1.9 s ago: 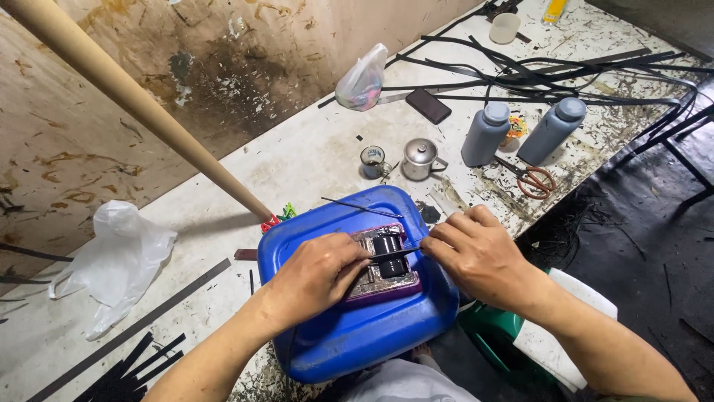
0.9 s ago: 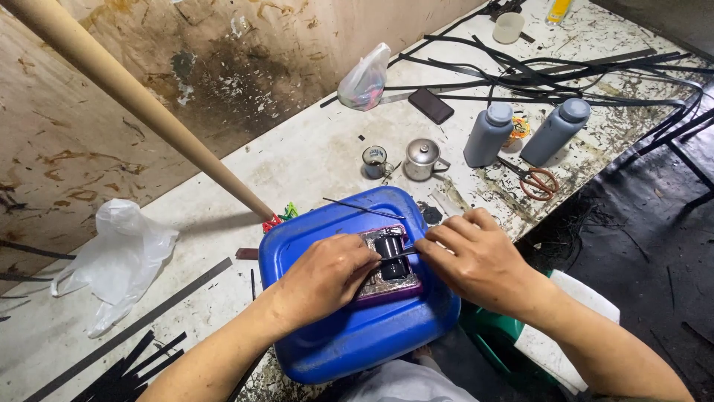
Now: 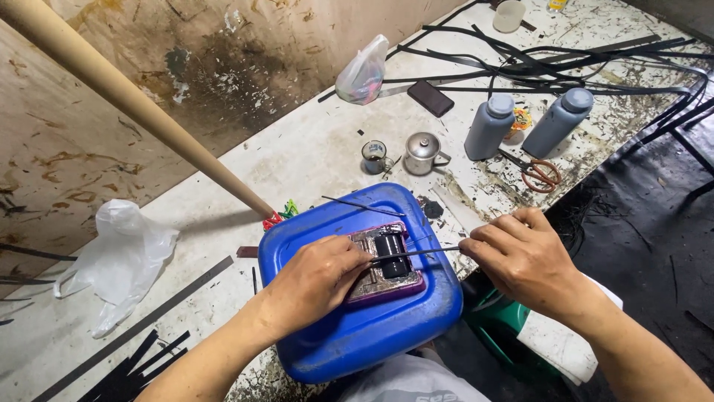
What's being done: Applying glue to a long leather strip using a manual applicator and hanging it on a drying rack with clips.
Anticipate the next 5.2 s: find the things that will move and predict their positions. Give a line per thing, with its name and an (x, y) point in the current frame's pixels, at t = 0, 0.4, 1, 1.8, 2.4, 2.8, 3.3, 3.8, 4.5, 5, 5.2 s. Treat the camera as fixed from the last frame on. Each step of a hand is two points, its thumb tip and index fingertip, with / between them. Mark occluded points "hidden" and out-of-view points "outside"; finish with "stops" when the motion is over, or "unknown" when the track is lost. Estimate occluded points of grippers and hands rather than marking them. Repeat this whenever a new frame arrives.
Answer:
long black leather strip: (422, 252) (410, 246) (401, 254) (402, 254) (406, 254) (421, 253) (433, 249) (447, 246) (478, 277) (496, 344) (506, 365)
left hand: (366, 265)/(370, 266) (377, 262)/(379, 264) (366, 265)/(369, 265) (381, 263)/(383, 264) (370, 265)/(375, 265) (376, 264)/(388, 261) (385, 260)/(402, 259) (402, 257)/(417, 249) (445, 311)/(417, 323) (474, 338)/(472, 348) (482, 356)/(479, 368)
right hand: (464, 247)/(469, 247) (436, 245)/(437, 244) (435, 246)/(433, 246) (417, 250)/(419, 250) (437, 250)/(433, 248) (457, 246)/(452, 247) (471, 243)/(469, 245) (486, 239)/(486, 238) (522, 292)/(526, 288) (529, 375)/(525, 368) (536, 399)/(531, 392)

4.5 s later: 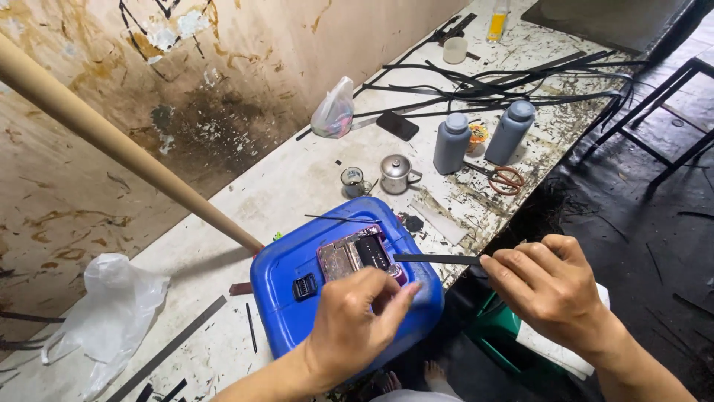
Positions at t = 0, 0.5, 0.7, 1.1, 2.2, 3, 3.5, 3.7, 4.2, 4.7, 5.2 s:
long black leather strip: (446, 259) (470, 315) (482, 332) (487, 366) (426, 387) (400, 359) (402, 351) (403, 354) stops
thin black applicator stick: (343, 219) (343, 219) (343, 219) (343, 219) (343, 219) (331, 202) (397, 218) (399, 221) (413, 230) (424, 295) (423, 300)
left hand: (418, 288)/(396, 302) (452, 315)/(452, 325) (460, 329)/(461, 342) (465, 365)/(467, 361) (414, 380)/(417, 385) (391, 356)/(394, 367) (395, 352)/(398, 361) (395, 353)/(397, 360) (393, 352)/(398, 363) stops
right hand: (484, 265)/(486, 261) (499, 334)/(496, 330) (508, 355)/(505, 351) outside/(504, 391) (362, 214)/(366, 212) (351, 201)/(353, 201) (411, 217)/(408, 211) (411, 219)/(407, 212) (433, 230)/(430, 226) (447, 293)/(442, 289) (447, 297)/(441, 293)

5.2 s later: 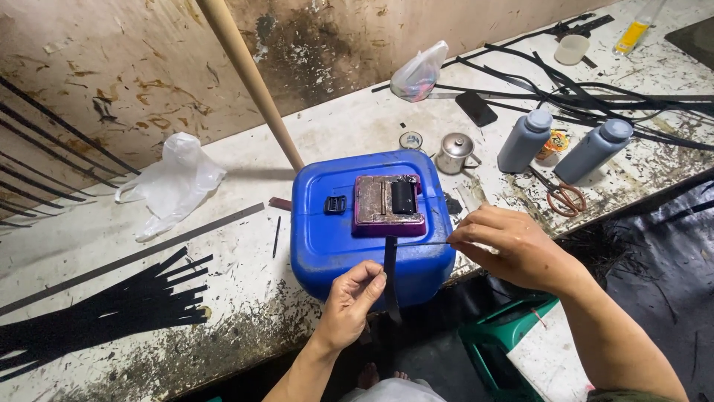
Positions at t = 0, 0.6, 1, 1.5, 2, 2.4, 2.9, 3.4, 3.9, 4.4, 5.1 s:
long black leather strip: (390, 286) (390, 288) (389, 287) (388, 284) (387, 290) (385, 287) (384, 287) (386, 284) (386, 286) (384, 284) (380, 299)
thin black applicator stick: (431, 243) (430, 236) (430, 239) (428, 250) (426, 236) (424, 239) (415, 253) (419, 221) (408, 154) (389, 161) (391, 171)
left hand: (384, 277)/(385, 289) (383, 278)/(383, 291) (382, 277)/(382, 291) (381, 275)/(383, 288) (379, 276)/(381, 289) (378, 276)/(379, 289) (377, 274)/(380, 285) (378, 275)/(379, 288) (379, 277)/(379, 290) (378, 279)/(377, 293) (370, 283)/(372, 296)
right hand: (453, 249)/(450, 245) (452, 243)/(448, 238) (450, 246)/(446, 242) (446, 252)/(442, 248) (444, 242)/(442, 239) (444, 243)/(441, 240) (437, 255)/(434, 250) (440, 225)/(438, 222) (420, 167)/(418, 164) (400, 168)/(401, 167) (418, 302)/(421, 303)

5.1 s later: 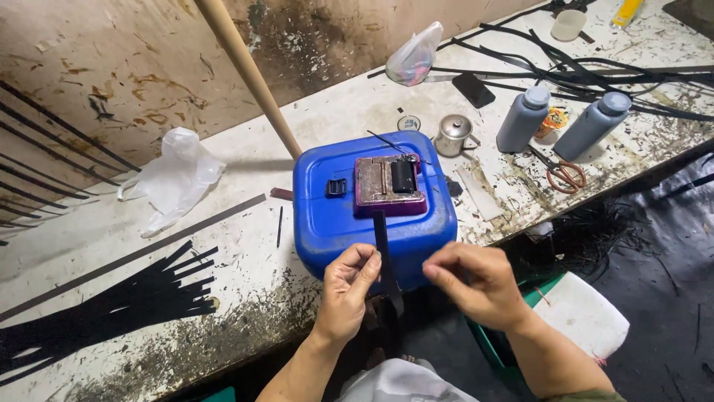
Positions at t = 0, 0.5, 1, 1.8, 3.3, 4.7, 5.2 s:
long black leather strip: (388, 272) (384, 286) (357, 304) (357, 321) (348, 338) (304, 374) outside
left hand: (378, 257)/(380, 270) (364, 264)/(368, 274) (313, 286)/(322, 287) (285, 317)/(291, 317) (256, 352)/(256, 346) outside outside
right hand: (426, 272)/(429, 273) (396, 338)/(370, 322) (409, 324)/(393, 319) (421, 323)/(417, 317) (436, 331)/(441, 325) (377, 360)/(382, 355) outside

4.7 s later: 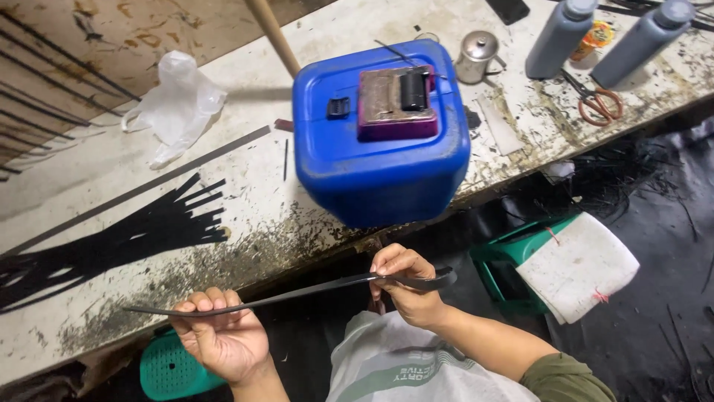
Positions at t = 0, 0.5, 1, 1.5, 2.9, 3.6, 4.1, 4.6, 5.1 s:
long black leather strip: (307, 291) (217, 378) outside outside outside outside outside outside outside
left hand: (200, 317)/(189, 312) outside outside outside outside outside outside outside outside
right hand: (379, 282)/(384, 277) (310, 338)/(312, 333) (203, 397)/(203, 395) outside outside outside outside outside outside

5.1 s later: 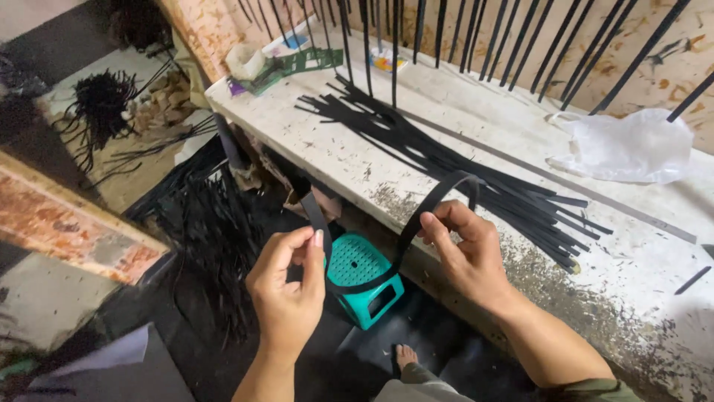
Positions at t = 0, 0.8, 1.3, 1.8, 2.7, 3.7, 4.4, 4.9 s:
long black leather strip: (379, 279) (411, 115) (403, 60) outside outside outside outside outside
left hand: (315, 238)/(316, 235) (382, 98)/(381, 94) (384, 46)/(384, 40) outside outside outside outside outside
right hand: (426, 219)/(429, 236) (430, 91)/(432, 104) (427, 35)/(432, 47) outside outside outside outside outside

